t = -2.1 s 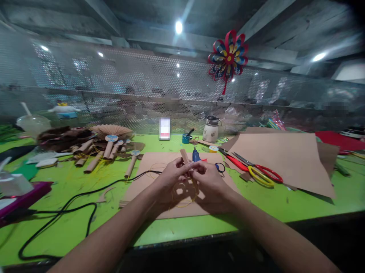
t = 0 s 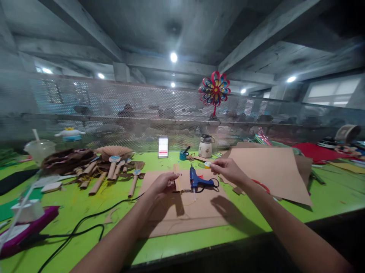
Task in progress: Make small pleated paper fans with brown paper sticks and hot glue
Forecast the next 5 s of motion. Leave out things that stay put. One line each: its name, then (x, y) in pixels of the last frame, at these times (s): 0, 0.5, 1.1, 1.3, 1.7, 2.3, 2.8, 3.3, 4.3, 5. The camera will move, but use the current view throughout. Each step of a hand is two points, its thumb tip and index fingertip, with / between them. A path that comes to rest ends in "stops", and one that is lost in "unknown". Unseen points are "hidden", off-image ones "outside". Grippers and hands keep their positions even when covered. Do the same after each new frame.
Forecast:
blue hot glue gun: (196, 180) (194, 178) (197, 171) stops
right hand: (209, 165)/(209, 171) (201, 185)/(196, 180) (207, 175)/(203, 187) (203, 178)/(203, 191) (203, 178)/(203, 190) (203, 178)/(203, 189) (202, 178)/(203, 189) (202, 178)/(203, 189) (201, 180)/(205, 192) (201, 178)/(203, 190)

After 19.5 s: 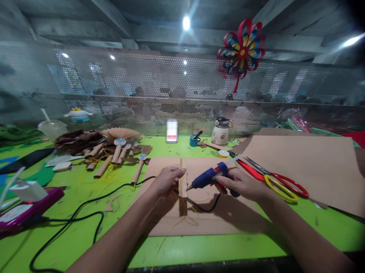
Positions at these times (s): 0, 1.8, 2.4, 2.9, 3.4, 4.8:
folded brown paper fan with yellow string: hidden (185, 181) (186, 180) (187, 179) hidden (182, 169)
blue hot glue gun: (210, 177) (215, 162) (218, 160) (223, 156) (209, 167) (211, 172)
right hand: (216, 179)/(222, 192) (216, 167)/(214, 164) (219, 162)/(217, 175) (217, 159)/(216, 165) (215, 173)/(212, 165) (184, 199)/(186, 207)

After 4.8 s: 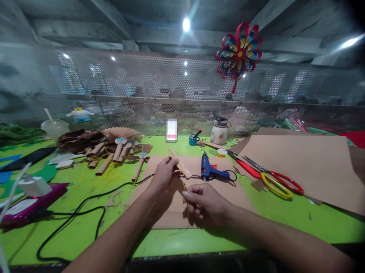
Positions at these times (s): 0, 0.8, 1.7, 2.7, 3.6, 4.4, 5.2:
folded brown paper fan with yellow string: (181, 165) (179, 166) (179, 167) (185, 169) (184, 169) (191, 164) (190, 163)
left hand: (182, 160)/(176, 164) (181, 161)/(176, 163) (184, 161)/(179, 163) (188, 164)/(184, 166) (189, 160)/(185, 165) (198, 173)/(196, 168) (195, 166)/(196, 173)
right hand: (183, 193)/(185, 201) (190, 199)/(199, 205) (192, 209)/(205, 214) (194, 182)/(195, 188) (191, 181)/(192, 181) (192, 177)/(195, 183) (190, 179)/(194, 186)

